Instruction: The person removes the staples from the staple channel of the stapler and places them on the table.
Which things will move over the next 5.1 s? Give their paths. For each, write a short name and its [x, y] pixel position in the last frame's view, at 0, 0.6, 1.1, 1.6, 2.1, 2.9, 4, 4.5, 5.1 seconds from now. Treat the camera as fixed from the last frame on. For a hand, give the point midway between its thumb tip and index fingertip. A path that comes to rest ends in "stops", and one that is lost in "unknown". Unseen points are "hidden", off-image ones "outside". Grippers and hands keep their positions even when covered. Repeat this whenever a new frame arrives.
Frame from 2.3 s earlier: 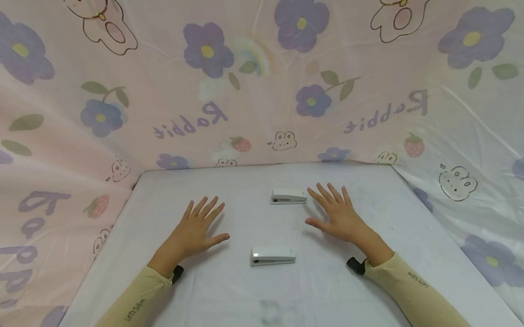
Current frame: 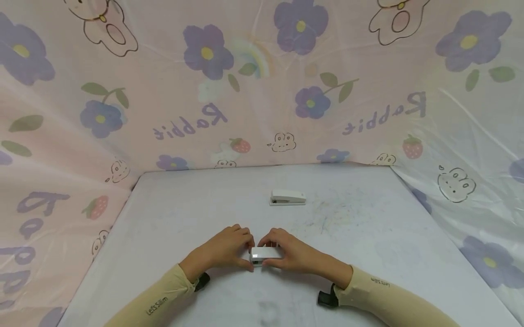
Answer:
white stapler: [271, 255] [271, 255] [271, 255] [274, 253] [275, 254] [279, 255] [288, 256] [291, 256] [284, 258]
right hand: [262, 258] [262, 259] [263, 259] [270, 252] [281, 250] [296, 248] [318, 250] [316, 253] [287, 253]

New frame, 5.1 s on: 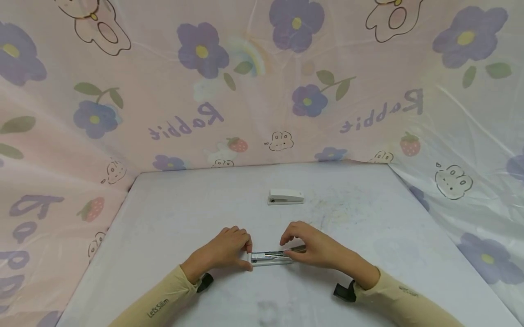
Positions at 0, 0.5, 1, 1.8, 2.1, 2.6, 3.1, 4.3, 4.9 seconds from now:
silver strip of staples: [260, 255] [260, 255] [260, 255] [259, 255] [258, 255] [258, 255] [263, 254] [271, 275] [273, 276]
right hand: [285, 252] [272, 264] [270, 264] [267, 258] [265, 256] [264, 257] [271, 258] [277, 278] [281, 280]

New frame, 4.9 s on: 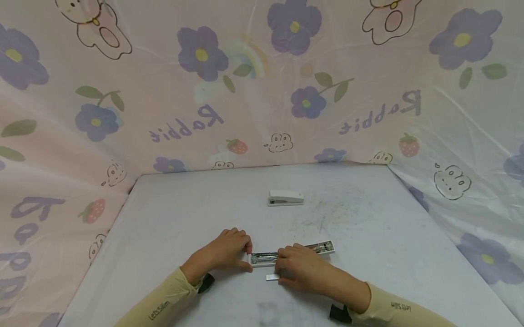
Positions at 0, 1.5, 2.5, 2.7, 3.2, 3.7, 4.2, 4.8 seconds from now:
white stapler: [274, 258] [291, 256] stops
left hand: [251, 265] [269, 203] stops
right hand: [281, 281] [289, 194] [278, 197] stops

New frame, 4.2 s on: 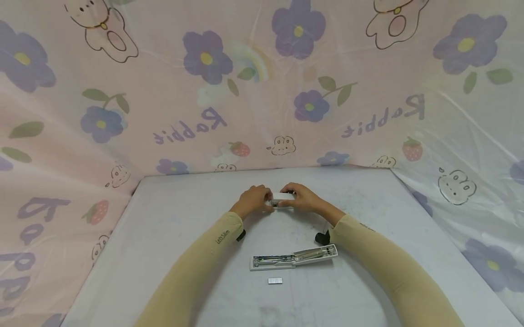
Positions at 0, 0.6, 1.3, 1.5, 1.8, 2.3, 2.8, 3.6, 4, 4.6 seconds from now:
white stapler: [286, 200] [286, 200] [288, 200] [289, 200] [291, 200] [294, 201] [301, 200] stops
right hand: [282, 200] [282, 201] [286, 195] [288, 192] [295, 190] [304, 187] [318, 187] [323, 194] [320, 192] [295, 200]

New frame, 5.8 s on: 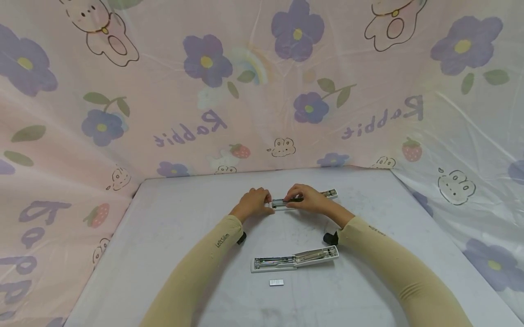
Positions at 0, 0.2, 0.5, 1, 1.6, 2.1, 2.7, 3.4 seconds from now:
silver strip of staples: [279, 202] [279, 201] [278, 202] [278, 202] [278, 200] [279, 199] [287, 211] [286, 216]
right hand: [288, 205] [288, 204] [287, 203] [286, 202] [283, 199] [286, 198] [294, 208] [291, 216]

